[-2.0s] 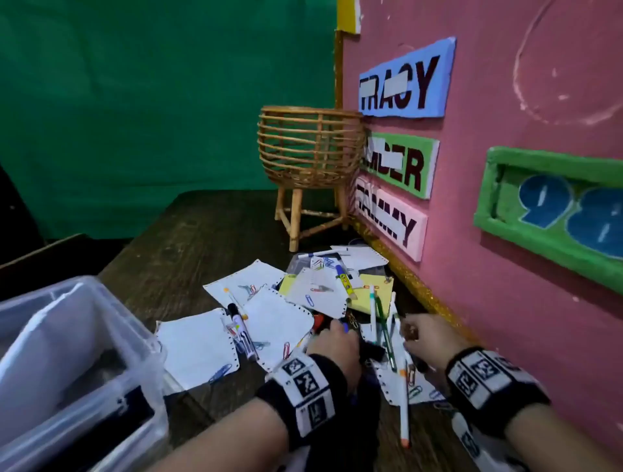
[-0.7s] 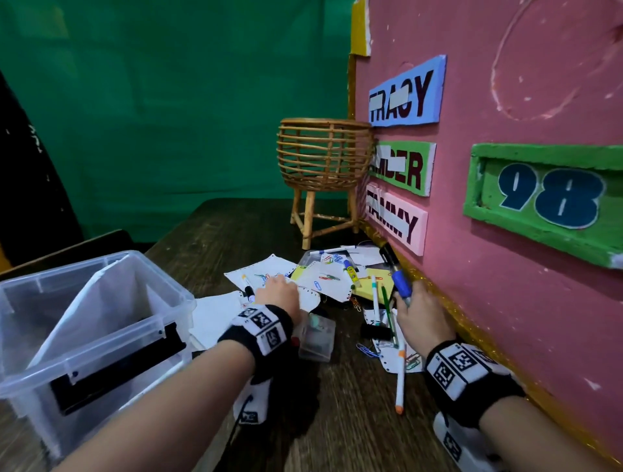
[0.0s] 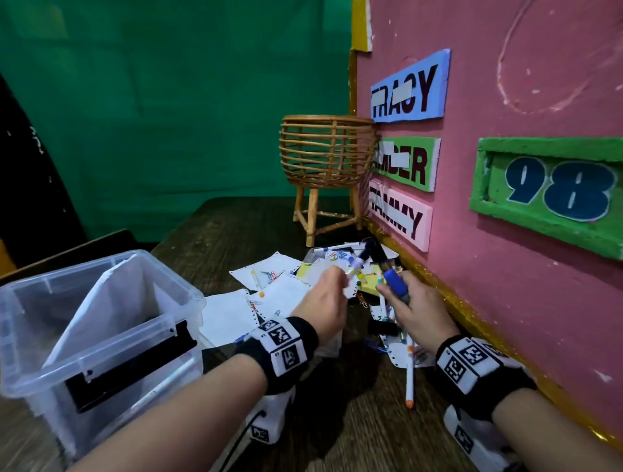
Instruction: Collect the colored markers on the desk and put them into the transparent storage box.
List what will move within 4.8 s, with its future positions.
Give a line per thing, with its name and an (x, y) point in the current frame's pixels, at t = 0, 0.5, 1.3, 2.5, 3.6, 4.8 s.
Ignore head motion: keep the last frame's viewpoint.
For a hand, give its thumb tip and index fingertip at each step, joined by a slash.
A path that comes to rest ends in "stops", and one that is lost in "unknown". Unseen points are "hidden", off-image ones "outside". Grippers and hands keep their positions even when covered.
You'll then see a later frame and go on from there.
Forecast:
blue-capped gray marker: (397, 285) (413, 279) (410, 268) (371, 298) (287, 294) hidden
black marker: (378, 255) (394, 250) (402, 243) (380, 241) (268, 242) hidden
yellow marker with blue cap: (356, 267) (356, 267) (362, 266) (351, 257) (279, 289) hidden
left hand: (339, 286)/(344, 286) (371, 305)/(375, 289) (363, 285)/(355, 285) (351, 304)/(348, 308) (324, 290)/(321, 289) unknown
right hand: (378, 284)/(391, 293) (400, 283)/(411, 289) (405, 277)/(414, 267) (329, 271)/(344, 272) (262, 325)/(288, 271) unknown

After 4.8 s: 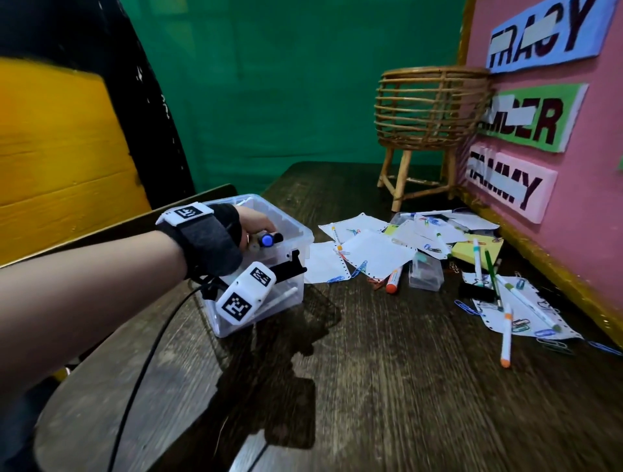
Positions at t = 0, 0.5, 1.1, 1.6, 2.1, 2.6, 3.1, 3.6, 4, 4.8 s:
white marker with red-orange cap: (394, 278) (394, 278) hidden hidden (446, 232) (465, 238) (466, 247) (424, 221) (430, 219) hidden
thin white marker with orange ends: (507, 334) (507, 334) (507, 334) (521, 286) (523, 283) (498, 256) (490, 271) (506, 271) (529, 228) hidden
thin white marker with teal band: (477, 261) (477, 261) (477, 261) (477, 261) (477, 261) (477, 261) (479, 240) (482, 219) (484, 203) (511, 207)
green pen: (493, 277) (493, 277) (493, 277) (493, 277) (493, 277) (493, 277) (493, 277) (509, 274) (522, 272) hidden
thin white marker with olive band: (531, 305) (531, 305) hidden hidden hidden hidden hidden (496, 262) (520, 225) (530, 209)

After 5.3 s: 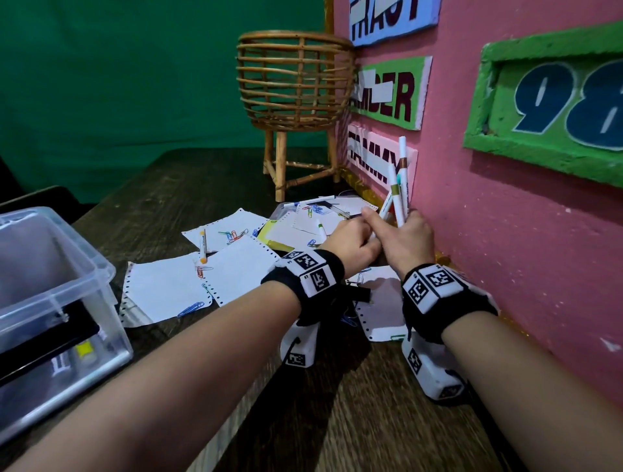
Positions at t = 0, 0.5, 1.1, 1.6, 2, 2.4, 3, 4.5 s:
white marker with red-orange cap: hidden (394, 240) (386, 231) (379, 224) (373, 218) (371, 211) (376, 227) (278, 212)
thin white marker with orange ends: hidden hidden (389, 209) (391, 207) (387, 209) (387, 210) (392, 208) (302, 240)
thin white marker with teal band: (388, 200) hidden hidden hidden hidden hidden hidden (279, 233)
thin white marker with olive band: (395, 195) (385, 203) (378, 203) (380, 203) (374, 204) (376, 205) (381, 200) hidden
thin white marker with brown band: (403, 175) (391, 185) (379, 180) (381, 180) (367, 181) (373, 179) (384, 174) (335, 187)
thin white marker with green band: (321, 230) (321, 230) (325, 226) (354, 206) (372, 260) (371, 260) hidden hidden
thin white marker with yellow-orange ends: (202, 245) (202, 245) (202, 245) (202, 245) (202, 245) (201, 236) (257, 234) (269, 203)
left hand: (378, 234)/(370, 247) (349, 255)/(345, 246) (333, 256)/(328, 238) (337, 237)/(332, 228) (346, 241)/(344, 236) (229, 257)/(218, 254) (260, 246)/(253, 251) (234, 334)/(266, 277)
right hand: (367, 205)/(388, 216) (386, 219)/(396, 229) (373, 219)/(386, 218) (373, 213)/(383, 218) (366, 217)/(373, 221) (370, 218)/(372, 225) (359, 218)/(366, 235) (214, 246)/(237, 243)

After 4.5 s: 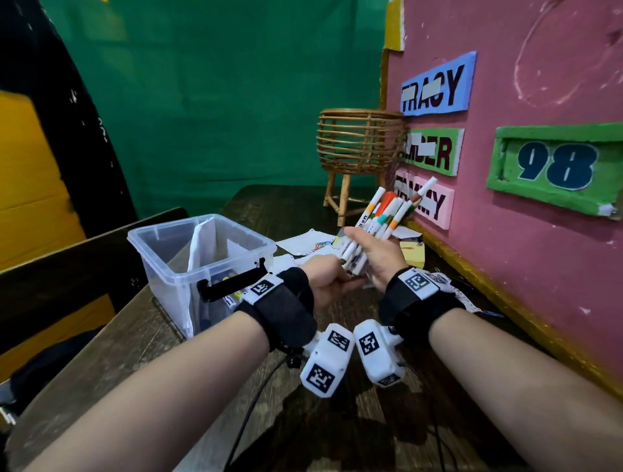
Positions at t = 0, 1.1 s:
white marker with red-orange cap: (376, 216) (352, 221)
thin white marker with orange ends: (388, 232) (376, 224)
thin white marker with teal band: (378, 226) (358, 224)
thin white marker with brown band: (409, 203) (383, 205)
thin white marker with yellow-orange ends: (368, 212) (349, 210)
left hand: (348, 280)/(364, 252) (356, 258)/(359, 257)
right hand: (340, 232)/(348, 234) (323, 236)/(320, 236)

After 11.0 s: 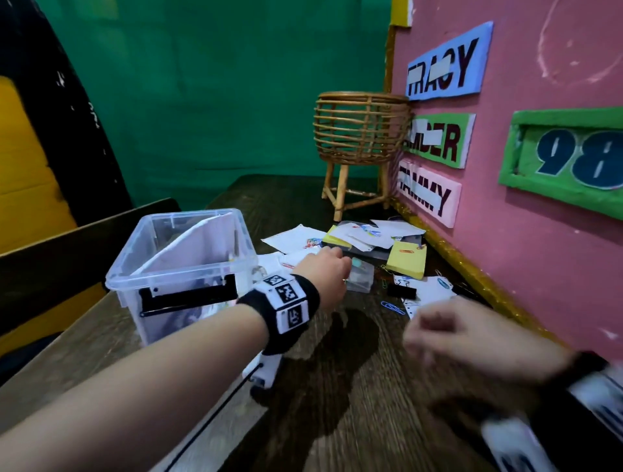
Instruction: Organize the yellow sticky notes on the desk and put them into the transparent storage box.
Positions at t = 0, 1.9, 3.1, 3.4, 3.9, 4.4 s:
yellow sticky note pad: (407, 259) (397, 254) (397, 254) (396, 252) (421, 255) (419, 274)
yellow sticky note pad: (336, 236) (347, 239) (361, 235) (353, 250) (354, 235) (344, 251)

